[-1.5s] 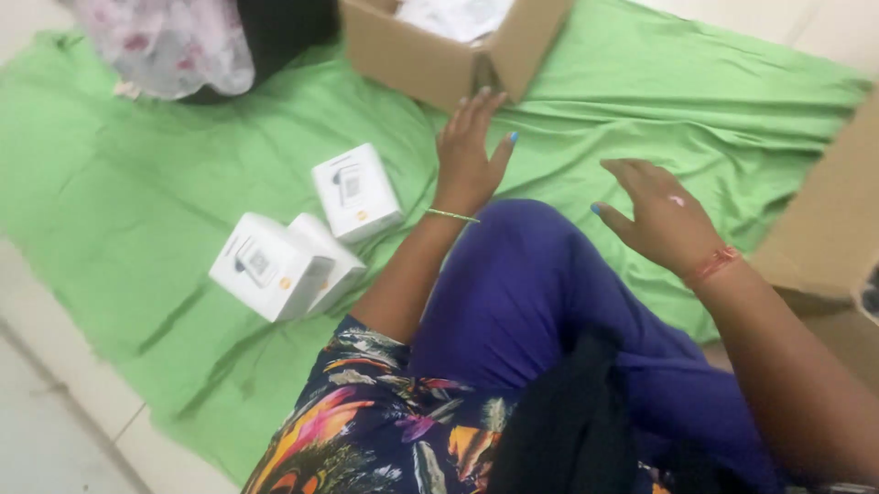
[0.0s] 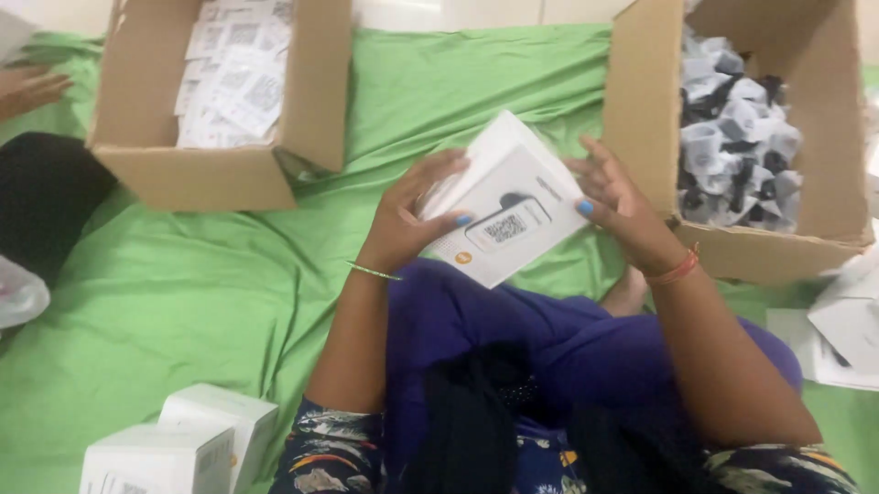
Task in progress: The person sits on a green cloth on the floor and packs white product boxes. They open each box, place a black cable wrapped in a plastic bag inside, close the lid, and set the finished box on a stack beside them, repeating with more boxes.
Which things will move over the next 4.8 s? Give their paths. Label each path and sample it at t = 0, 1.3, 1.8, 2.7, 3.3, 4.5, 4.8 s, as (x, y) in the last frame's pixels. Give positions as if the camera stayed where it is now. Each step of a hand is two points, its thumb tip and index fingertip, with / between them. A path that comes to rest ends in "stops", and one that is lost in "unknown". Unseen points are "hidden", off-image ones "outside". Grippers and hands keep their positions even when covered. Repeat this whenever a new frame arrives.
white product box: (503, 200) (580, 174) (584, 171) (594, 171) (586, 169) (598, 175) (583, 182)
black cable in plastic bag: hidden hidden hidden hidden hidden (614, 213) (690, 207)
left hand: (468, 220)/(464, 165) (557, 238)/(592, 180) (556, 244)/(584, 198) (570, 178)/(579, 154) (570, 187)/(572, 152) (568, 196)/(577, 155) (555, 231)/(576, 169)
right hand: (576, 200)/(591, 133) (597, 197)/(588, 222) (638, 181)/(614, 194) (583, 234)/(567, 219) (568, 206)/(568, 188) (602, 226)/(618, 201) (677, 225)/(674, 206)

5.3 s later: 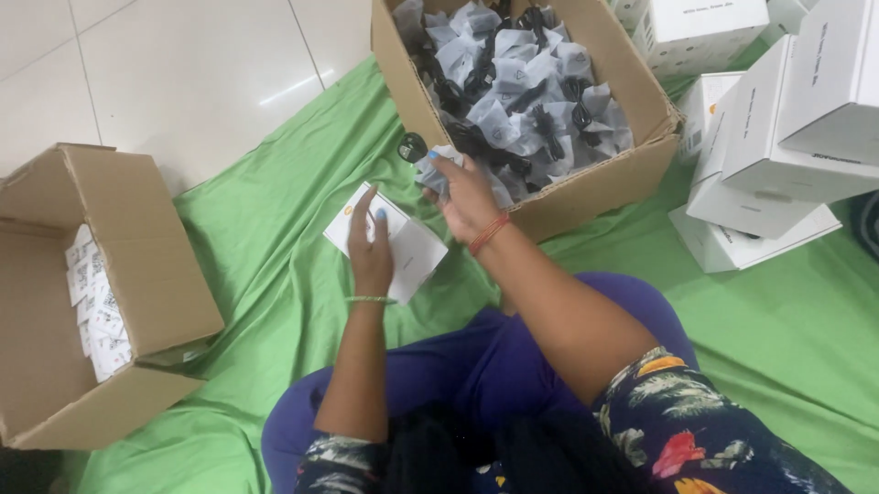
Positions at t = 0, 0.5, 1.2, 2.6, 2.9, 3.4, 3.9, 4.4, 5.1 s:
white product box: (387, 243) (375, 248) (370, 263) (345, 269) (362, 260) (367, 254) (382, 248) (386, 256) (357, 275)
left hand: (382, 218)/(373, 188) (402, 233)/(376, 195) (398, 314)/(353, 266) (349, 291)/(326, 250) (338, 294)/(325, 253) (335, 294)/(332, 251) (361, 291)/(361, 254) (409, 304)/(393, 276) (340, 284)/(326, 256)
right hand: (435, 157)/(435, 154) (470, 131)/(469, 118) (418, 285)/(390, 235) (375, 287)/(358, 280) (413, 292)/(400, 276) (413, 288)/(407, 279) (385, 289)/(379, 275) (384, 274)/(364, 270) (387, 270)/(391, 229)

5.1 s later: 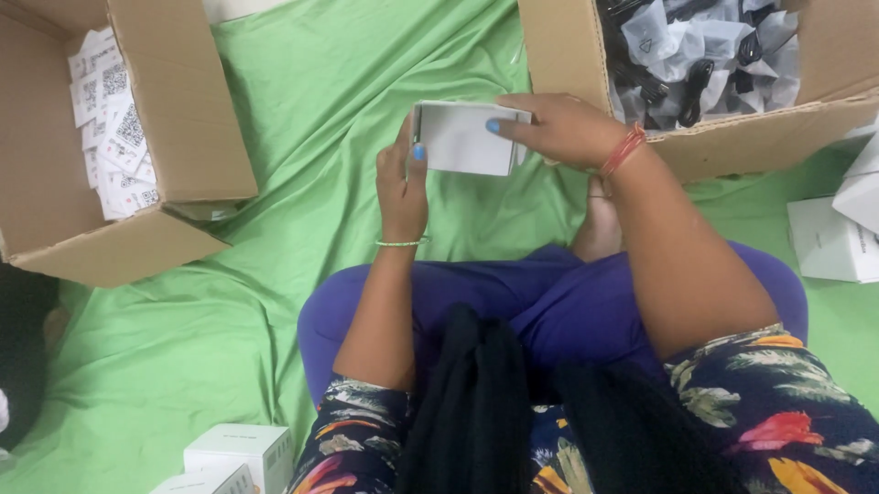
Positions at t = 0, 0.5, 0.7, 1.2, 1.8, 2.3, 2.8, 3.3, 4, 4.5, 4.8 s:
white product box: (467, 137) (467, 136) (459, 140) (467, 147) (463, 150) (459, 159) (450, 163) (450, 150) outside outside outside
left hand: (428, 151)/(415, 115) (409, 144)/(415, 129) (415, 143)/(418, 132) (421, 153)/(421, 143) (419, 156)/(418, 146) (413, 148)/(406, 119) (438, 166)/(413, 142) (411, 151)/(422, 150) outside outside outside
right hand: (494, 143)/(497, 99) (482, 90)/(501, 109) (478, 106)/(490, 107) (487, 136)/(502, 128) (488, 135)/(498, 119) (479, 185)/(477, 91) (461, 153)/(452, 105) (470, 118)/(472, 107) outside outside outside

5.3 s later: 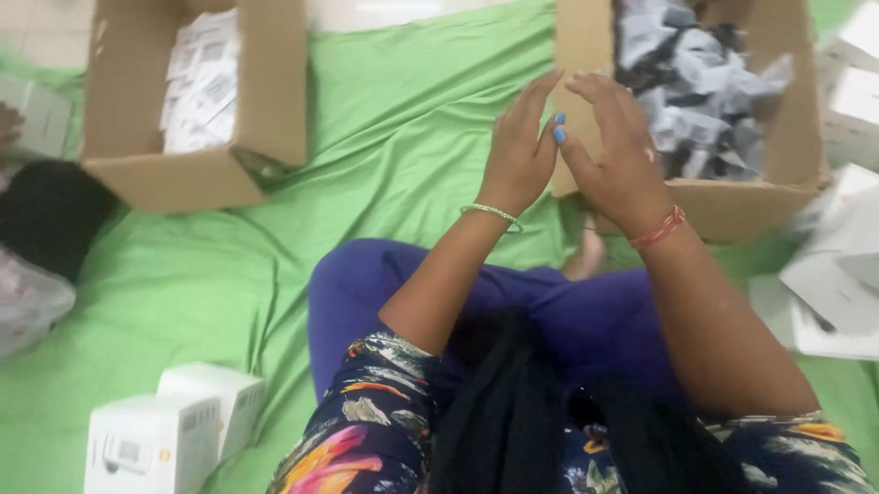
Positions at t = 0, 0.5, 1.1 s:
white product box: (151, 445) (151, 445) (142, 369)
left hand: (555, 123)/(556, 69) (165, 330)/(105, 322) (135, 375)/(119, 374)
right hand: (565, 133)/(576, 83) (227, 304)/(216, 277) (222, 361)/(189, 337)

